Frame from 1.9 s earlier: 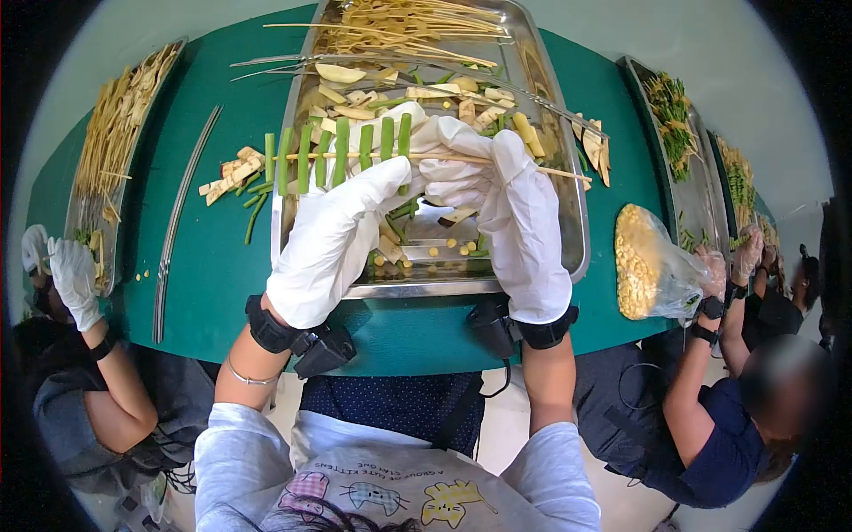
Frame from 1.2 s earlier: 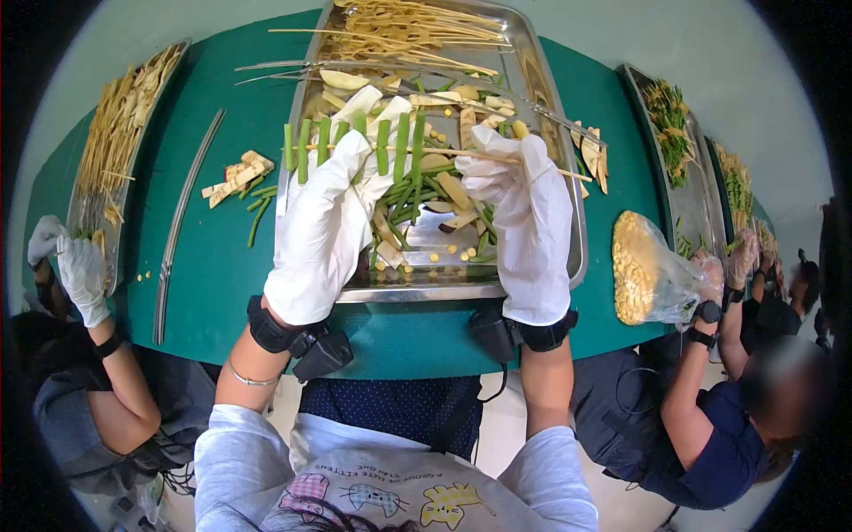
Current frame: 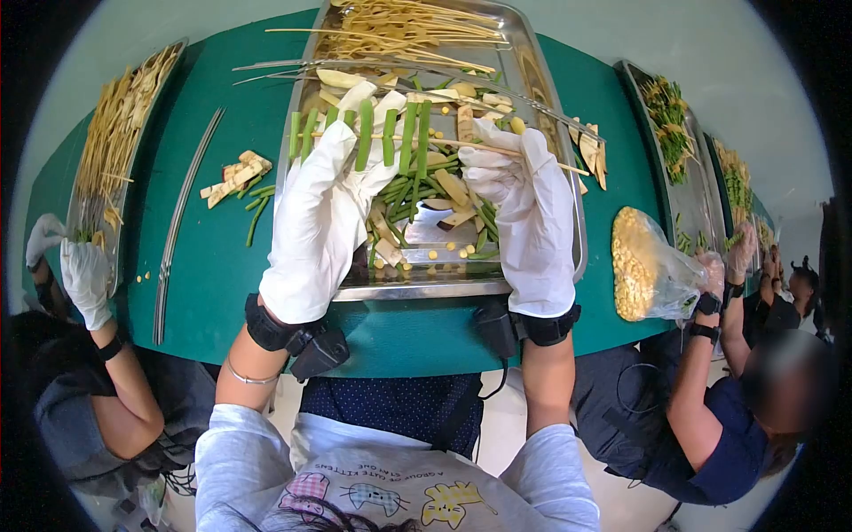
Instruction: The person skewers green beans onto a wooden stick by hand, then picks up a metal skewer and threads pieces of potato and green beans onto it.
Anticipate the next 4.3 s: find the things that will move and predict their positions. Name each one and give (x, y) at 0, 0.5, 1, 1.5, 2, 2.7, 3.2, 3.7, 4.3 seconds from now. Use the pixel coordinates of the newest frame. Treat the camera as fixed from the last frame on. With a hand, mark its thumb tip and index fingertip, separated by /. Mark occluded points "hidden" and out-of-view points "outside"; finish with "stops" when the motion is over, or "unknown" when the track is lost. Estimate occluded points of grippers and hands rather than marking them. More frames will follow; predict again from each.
wooden skewer with green beans: (407, 138) (413, 134) (417, 132) (412, 131) (486, 103) (393, 18) stops
left hand: (337, 140)/(358, 103) (306, 126)/(342, 95) (300, 123)/(337, 91) (298, 119)/(342, 75) (267, 114)/(336, 85) (290, 106)/(343, 88) (307, 110)/(363, 89) (322, 122)/(368, 99) (330, 120)/(370, 98)
right hand: (553, 139)/(488, 128) (558, 140)/(498, 127) (557, 148)/(512, 123) (556, 145)/(511, 123) (631, 117)/(571, 101) outside/(455, 11) (389, 227)/(428, 196) (327, 504)/(334, 476) (317, 512)/(335, 492)

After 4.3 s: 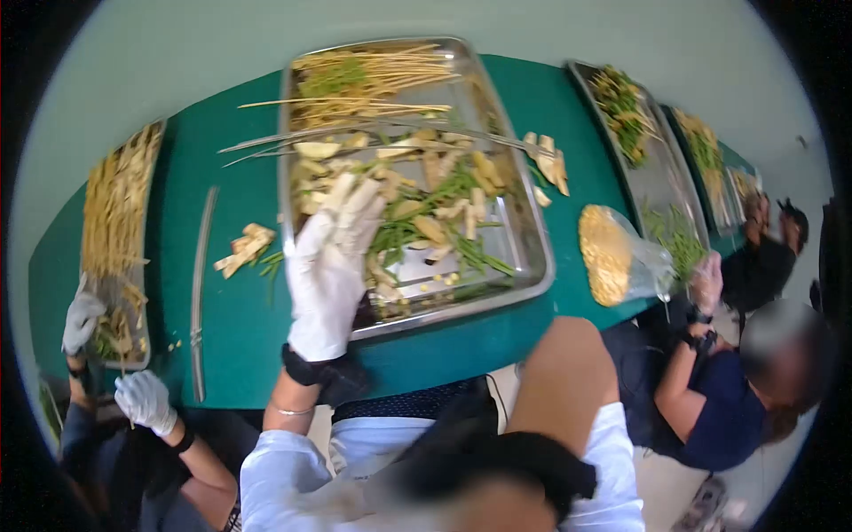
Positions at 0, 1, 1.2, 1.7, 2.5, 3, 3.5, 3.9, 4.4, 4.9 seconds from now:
left hand: (324, 215)/(348, 180) (329, 216)/(354, 183) (326, 219)/(351, 184) (310, 218)/(317, 189) (320, 221)/(338, 191) (330, 222)/(352, 196) (346, 222)/(362, 199) (364, 232)/(391, 226) (375, 236)/(399, 240) (374, 235)/(395, 232)
right hand: (371, 483)/(381, 467) (343, 498)/(357, 489) (412, 459)/(421, 444) (409, 232)/(373, 200) (418, 206)/(409, 197) (423, 205)/(427, 203) (426, 221)/(419, 210) (432, 135)/(440, 118) (429, 128)/(435, 123) (439, 117)/(437, 110)

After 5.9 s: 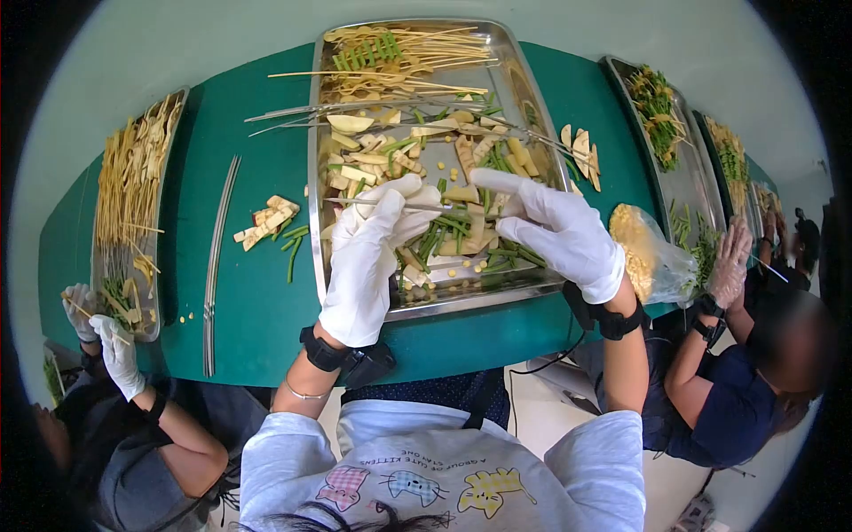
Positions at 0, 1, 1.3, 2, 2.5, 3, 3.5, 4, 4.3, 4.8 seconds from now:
long metal skewer: (513, 218) (588, 196) (586, 106) (566, 96) (562, 110) (557, 82) (548, 77) (571, 133) (577, 127) (589, 120)
green bean piece: hidden hidden hidden hidden hidden hidden (435, 138) (437, 142) (424, 99) (402, 84)
left hand: (394, 199)/(413, 183) (385, 192)/(414, 177) (452, 227)/(453, 189) (444, 217)/(443, 195) (443, 206)/(437, 199) (471, 173)/(463, 161) (433, 148)/(409, 155) (429, 150)/(413, 151) (424, 108)/(434, 122) (418, 84)/(424, 76)
right hand: (513, 227)/(490, 182) (535, 162)/(501, 184) (669, 74)/(638, 127) (632, 60)/(585, 94) (600, 69)/(559, 107) (603, 62)/(544, 75) (589, 61)/(541, 77) (639, 70)/(608, 83) (654, 75)/(622, 95) (668, 79)/(632, 95)

